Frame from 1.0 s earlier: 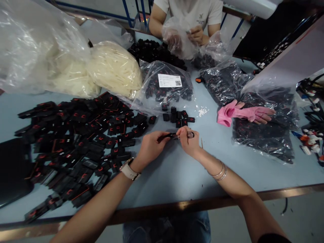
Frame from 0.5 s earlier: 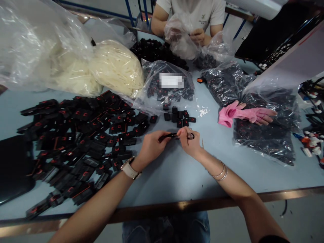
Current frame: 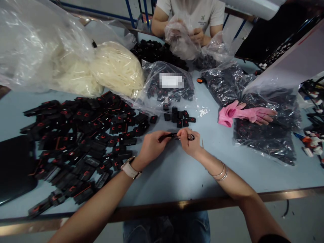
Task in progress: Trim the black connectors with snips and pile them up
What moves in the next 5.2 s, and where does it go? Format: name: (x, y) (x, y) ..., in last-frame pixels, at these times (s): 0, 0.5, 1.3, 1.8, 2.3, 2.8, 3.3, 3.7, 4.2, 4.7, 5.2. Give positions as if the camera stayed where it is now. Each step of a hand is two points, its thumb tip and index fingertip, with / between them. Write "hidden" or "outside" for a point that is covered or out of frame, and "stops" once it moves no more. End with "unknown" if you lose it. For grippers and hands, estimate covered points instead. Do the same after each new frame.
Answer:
small metal snips: (185, 137) (187, 136) (185, 135) (184, 135) (184, 135) (193, 131) (193, 133) (159, 123) (159, 118) (174, 114) (173, 120)
black plastic connector: (166, 136) (168, 136) (167, 136) (166, 136) (166, 136) (172, 138) (131, 118) hidden hidden hidden hidden
black plastic connector: hidden hidden hidden hidden hidden hidden hidden hidden hidden (150, 125) (160, 132)
left hand: (169, 137)/(171, 134) (169, 137)/(172, 134) (169, 138)/(171, 135) (169, 138)/(172, 135) (169, 138)/(172, 135) (168, 139)/(173, 135) (134, 119)/(133, 115) (146, 126)/(148, 122) (148, 126)/(149, 121) (152, 127)/(152, 122) (157, 129)/(159, 120)
right hand: (182, 131)/(177, 137) (185, 129)/(180, 135) (182, 128)/(178, 135) (180, 129)/(177, 136) (181, 128)/(178, 135) (194, 121)/(189, 130) (187, 123)/(179, 125) (163, 122)/(155, 119) (157, 122)/(158, 122) (172, 117)/(173, 116) (169, 120)/(168, 121)

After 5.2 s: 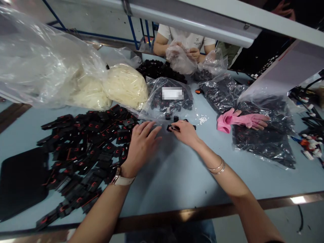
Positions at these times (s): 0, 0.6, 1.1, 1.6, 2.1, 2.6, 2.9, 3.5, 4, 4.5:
small metal snips: (175, 128) (206, 121) (203, 124) (201, 124) (200, 125) (185, 138) (183, 141) (182, 143) (181, 144) (180, 145)
black plastic connector: (163, 140) (174, 147) (174, 148) (174, 148) (175, 148) (173, 146) (171, 147) stops
left hand: (160, 137)/(162, 129) (173, 149)/(176, 146) (173, 150)/(175, 147) (174, 149)/(174, 147) (173, 149)/(175, 147) (173, 148)/(173, 147) (173, 148)/(172, 147) stops
right hand: (171, 128)/(170, 130) (200, 121)/(200, 124) (200, 123)/(202, 125) (199, 124)/(198, 125) (198, 124)/(197, 125) (177, 140)/(175, 141) (176, 142)/(173, 144) (174, 144)/(172, 145) stops

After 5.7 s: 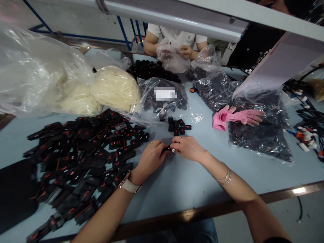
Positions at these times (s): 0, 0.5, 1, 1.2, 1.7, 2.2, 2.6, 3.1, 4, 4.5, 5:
small metal snips: (174, 151) (173, 150) (177, 147) (173, 149) (171, 153) (174, 148) (176, 147) (173, 146) (176, 145) (172, 150) (182, 139)
right hand: (174, 148)/(171, 149) (173, 149)/(167, 150) (175, 147)/(169, 146) (174, 149)/(171, 148) (174, 148)/(172, 150) (174, 148)/(170, 148) (173, 147)/(169, 147) (171, 146)/(172, 148) (172, 146)/(167, 146) (172, 149)/(168, 148) (174, 137)/(169, 140)

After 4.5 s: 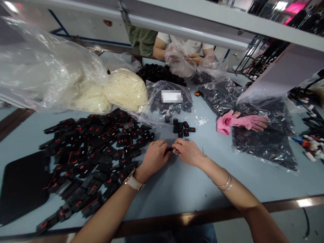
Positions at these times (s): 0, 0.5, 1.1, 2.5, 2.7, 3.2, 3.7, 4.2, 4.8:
small metal snips: (176, 151) (186, 141) (186, 145) (184, 146) (183, 146) (183, 147) (183, 147) (185, 146) (185, 147)
right hand: (176, 151)/(172, 149) (179, 139)/(173, 142) (182, 138)/(177, 147) (180, 141)/(176, 148) (178, 141)/(176, 149) (178, 142)/(176, 149) (178, 142)/(176, 149) (181, 141)/(177, 148) (181, 142)/(177, 149)

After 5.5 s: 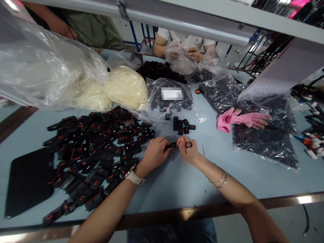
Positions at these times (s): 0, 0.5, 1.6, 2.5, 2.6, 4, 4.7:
small metal snips: (185, 144) (190, 140) (184, 137) (205, 122) (204, 122) (201, 124) (201, 125)
black plastic connector: hidden hidden (179, 133) (174, 145) stops
left hand: (171, 147)/(169, 148) (170, 148)/(168, 147) (165, 141)/(167, 136) (173, 147)/(173, 144) stops
right hand: (179, 139)/(177, 146) (189, 132)/(185, 142) (179, 137)/(180, 133) (202, 123)/(202, 122) (201, 123)/(201, 122) (201, 125)/(200, 124) (201, 125)/(203, 123)

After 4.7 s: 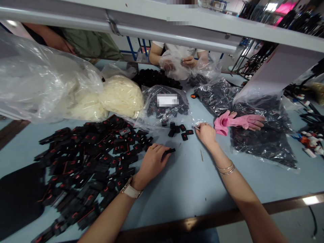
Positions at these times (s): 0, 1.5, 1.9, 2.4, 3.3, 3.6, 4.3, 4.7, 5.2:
small metal snips: (198, 129) (176, 157) (181, 146) (179, 148) (175, 155) (176, 155) (179, 146) (184, 146) (182, 147)
right hand: (198, 129)/(200, 127) (175, 152)/(169, 151) (175, 147)/(171, 148) (177, 149)/(169, 143) (175, 152)/(167, 146) (177, 152)/(168, 147) (178, 144)/(171, 141) (179, 140)/(175, 148) (177, 142)/(174, 151)

